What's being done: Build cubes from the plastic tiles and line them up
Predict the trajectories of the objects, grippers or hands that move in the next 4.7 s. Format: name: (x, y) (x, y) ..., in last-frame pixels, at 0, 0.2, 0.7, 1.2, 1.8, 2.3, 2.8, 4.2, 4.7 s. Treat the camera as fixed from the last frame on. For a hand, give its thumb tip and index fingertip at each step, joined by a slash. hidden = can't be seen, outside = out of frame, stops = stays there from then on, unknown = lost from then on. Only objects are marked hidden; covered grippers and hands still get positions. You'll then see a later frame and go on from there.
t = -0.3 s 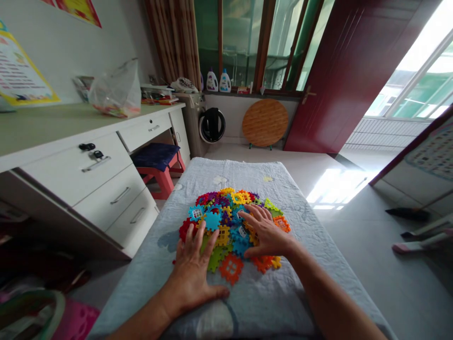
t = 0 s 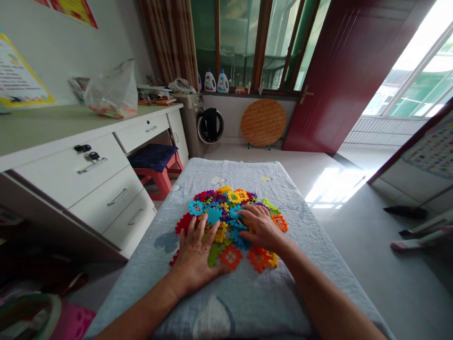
yellow frame tile: hidden hidden hidden (271, 200) (285, 202) (285, 202) (286, 203) (285, 201) (284, 189)
left hand: (226, 267)/(219, 224) (220, 256)/(216, 221) (207, 213)/(206, 202) (196, 209)/(198, 203) (195, 210)/(196, 203) (197, 214)/(197, 206) unknown
right hand: (240, 234)/(237, 213) (240, 232)/(238, 211) (255, 225)/(253, 208) (276, 197)/(269, 201) (290, 198)/(288, 199) (287, 207)/(286, 195) (255, 226)/(245, 208) (283, 207)/(281, 193) (285, 198)/(280, 183)

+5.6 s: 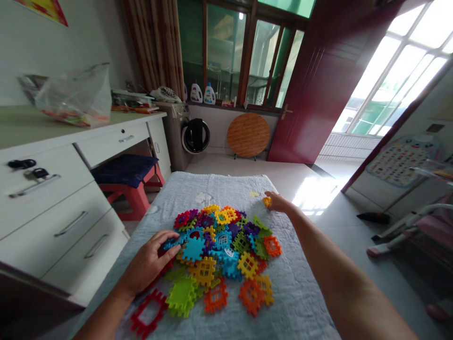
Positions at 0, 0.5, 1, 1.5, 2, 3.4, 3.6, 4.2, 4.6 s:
yellow square tile: (211, 210) (210, 210) (257, 214) (253, 215) stops
right hand: (270, 206)/(263, 194) (214, 206)/(209, 205) (257, 214)/(254, 213) (259, 220)/(252, 210) (251, 218)/(246, 206) (255, 219)/(253, 205) (257, 219)/(253, 203) (259, 219)/(250, 206) (257, 218)/(248, 208)

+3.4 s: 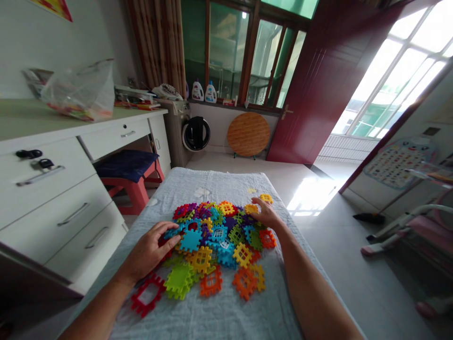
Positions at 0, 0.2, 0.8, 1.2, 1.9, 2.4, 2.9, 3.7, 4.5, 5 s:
yellow square tile: (251, 209) (251, 209) (252, 209) (250, 207) (251, 208) (269, 188) (265, 196) (265, 195) hidden hidden
yellow cutout tile: hidden hidden hidden hidden hidden hidden hidden (225, 206) (264, 206) (269, 209)
right hand: (252, 213)/(250, 200) (254, 214)/(251, 199) (256, 214)/(247, 201) (253, 213)/(245, 204) (253, 214)/(247, 206) (270, 195)/(267, 186) (267, 205)/(262, 192) (266, 202)/(259, 187) (258, 212)/(261, 203) (267, 213)/(267, 202)

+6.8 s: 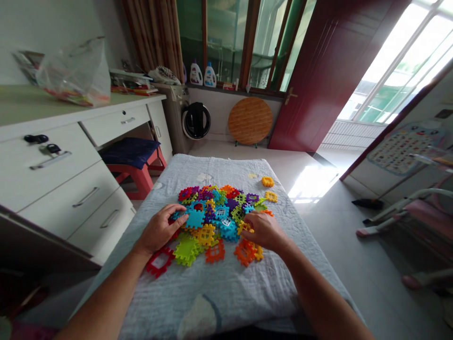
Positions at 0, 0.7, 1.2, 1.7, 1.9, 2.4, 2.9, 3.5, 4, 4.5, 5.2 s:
pile of colorful plastic tiles: (216, 220) (216, 220) (216, 220) (216, 220) (216, 220) (216, 220) (216, 220) (216, 220) (214, 222) (211, 227) (210, 229)
yellow cutout tile: (271, 196) (271, 196) (271, 196) (272, 195) (274, 180) (267, 179) hidden hidden hidden hidden hidden
yellow window tile: (245, 228) (271, 193) (271, 195) (272, 194) (274, 180) (267, 179) stops
orange square tile: hidden hidden hidden hidden hidden (227, 188) (227, 188) (227, 188) (227, 188) (231, 192) (241, 199)
left hand: (188, 216)/(186, 211) (188, 217)/(186, 211) (188, 218)/(186, 210) (188, 217)/(186, 210) (187, 218)/(186, 210) (187, 218)/(186, 210) (187, 218)/(186, 211) (184, 212)/(184, 207) (208, 189)/(205, 189) (206, 198)/(209, 194) (180, 202)/(181, 199)
right hand: (244, 232)/(247, 229) (269, 202)/(268, 190) (269, 200)/(270, 192) (271, 199)/(272, 192) (273, 187)/(272, 177) (269, 185)/(266, 177) (268, 188)/(264, 178) (270, 183)/(267, 168) (234, 190)/(227, 185) (239, 198)/(232, 197) (250, 196)/(245, 195)

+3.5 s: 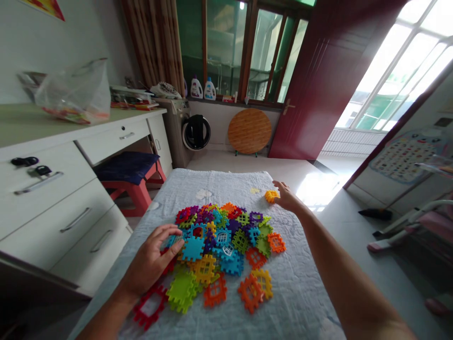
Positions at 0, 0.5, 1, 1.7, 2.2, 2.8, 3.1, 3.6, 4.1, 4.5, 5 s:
pile of colorful plastic tiles: (216, 248) (215, 248) (212, 256) stops
orange square tile: (229, 208) (229, 208) (233, 214) (244, 223) (248, 220) (252, 215) (246, 214) stops
orange frame tile: hidden hidden hidden hidden hidden hidden hidden (230, 214) (243, 198) (246, 200) (245, 203)
left hand: (182, 241)/(181, 234) (208, 209)/(205, 208) (206, 222)/(209, 215) (177, 229)/(179, 223) (174, 222)/(179, 216) (178, 234)/(181, 229) (180, 234)/(183, 226) stops
right hand: (275, 200)/(271, 183) (236, 209)/(229, 203) (242, 220)/(234, 218) (254, 219)/(249, 217) (254, 211)/(256, 216) (259, 207)/(259, 211) (256, 213)/(253, 213) (235, 214)/(231, 209) (248, 200)/(243, 198) (254, 203)/(247, 200) (247, 213)/(248, 214)

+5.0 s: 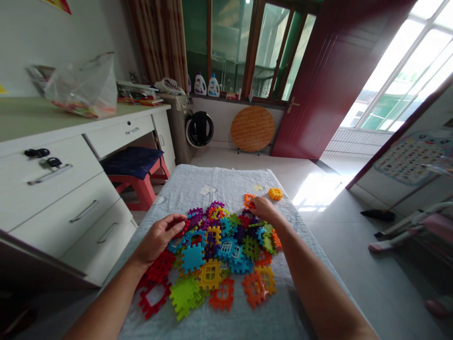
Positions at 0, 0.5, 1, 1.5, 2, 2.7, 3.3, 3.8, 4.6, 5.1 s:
orange square tile: (250, 207) (247, 206) (246, 206) (250, 197) (249, 198) (258, 188) (261, 196) stops
orange frame tile: (248, 199) (248, 201) (247, 201) (251, 195) (250, 196) (258, 187) (260, 194) stops
yellow-orange open tile: hidden hidden hidden hidden hidden hidden hidden (218, 212) (213, 212) (229, 197)
right hand: (250, 209)/(251, 211) (246, 211)/(248, 204) (247, 213)/(247, 205) (252, 203)/(251, 191) (250, 205)/(248, 194) (260, 197)/(256, 189) (264, 196)/(258, 187) (264, 201)/(257, 194) (218, 212)/(218, 212) (235, 198)/(231, 197)

